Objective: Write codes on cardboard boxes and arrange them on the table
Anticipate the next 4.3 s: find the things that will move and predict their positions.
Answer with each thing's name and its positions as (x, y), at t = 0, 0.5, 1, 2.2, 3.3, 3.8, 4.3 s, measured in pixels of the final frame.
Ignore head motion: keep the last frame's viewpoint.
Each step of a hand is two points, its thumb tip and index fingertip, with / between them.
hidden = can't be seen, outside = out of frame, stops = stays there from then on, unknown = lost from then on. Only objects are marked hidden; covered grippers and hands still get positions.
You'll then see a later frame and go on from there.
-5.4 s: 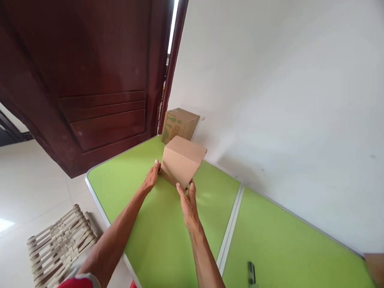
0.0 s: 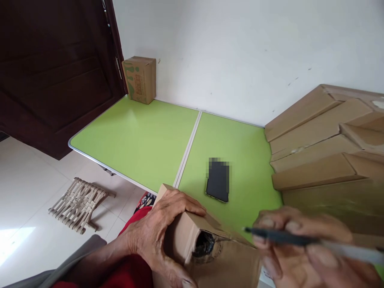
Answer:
small plain cardboard box: (207, 256) (204, 259) (214, 261) (211, 253) (182, 266) (164, 275) (200, 264)
black and grey marker pen: (315, 243) hidden hidden (197, 158) stops
smartphone: (218, 181) (218, 181) (218, 181) (217, 176) hidden hidden (303, 237)
left hand: outside/(207, 216) outside/(210, 219) outside/(208, 219) outside/(198, 218) (186, 276)/(194, 206) (181, 267)/(193, 210) (175, 257)/(190, 202)

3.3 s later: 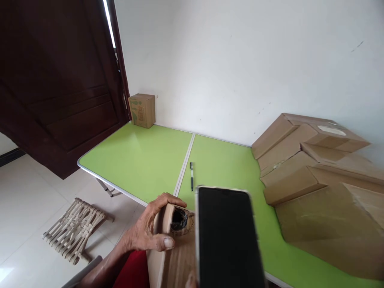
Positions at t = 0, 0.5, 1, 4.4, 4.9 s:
small plain cardboard box: (174, 252) (160, 258) (188, 252) hidden hidden
smartphone: hidden hidden (275, 233) (210, 189) (210, 189)
left hand: (175, 253)/(185, 208) (171, 247)/(184, 210) (167, 241)/(182, 206) (221, 173)/(218, 170) unknown

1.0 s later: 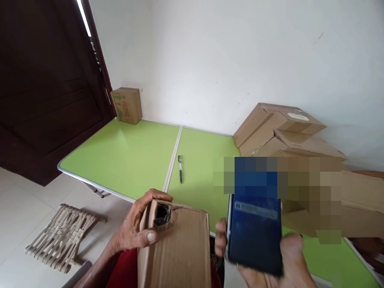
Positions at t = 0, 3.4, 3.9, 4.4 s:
smartphone: (254, 216) (196, 181) stops
left hand: (155, 239)/(171, 201) (206, 163)/(204, 161) unknown

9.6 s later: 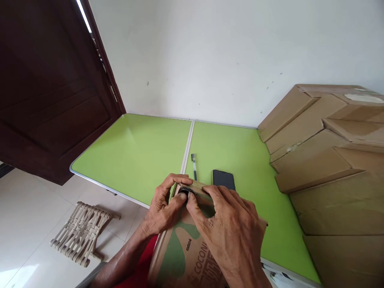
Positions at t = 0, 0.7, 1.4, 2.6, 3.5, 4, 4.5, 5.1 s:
green-printed coconut cardboard box: (192, 244) (204, 237) (193, 229) (192, 240) (188, 242) (187, 242) (190, 239) (196, 228)
black and grey marker pen: (194, 166) (194, 166) (187, 164) (227, 229) (202, 237) (198, 240) (194, 182) (192, 159)
left hand: (185, 192)/(190, 183) (175, 195)/(181, 189) (169, 196)/(174, 185) (171, 194)/(176, 182) (179, 211)/(177, 180) (180, 210)/(177, 180) (176, 210)/(177, 181) (175, 203)/(175, 181)
right hand: (194, 193)/(200, 192) (221, 157)/(218, 161) (201, 162)/(195, 166) (246, 219)/(234, 229) (193, 219)/(188, 207) (190, 219)/(183, 208) unknown

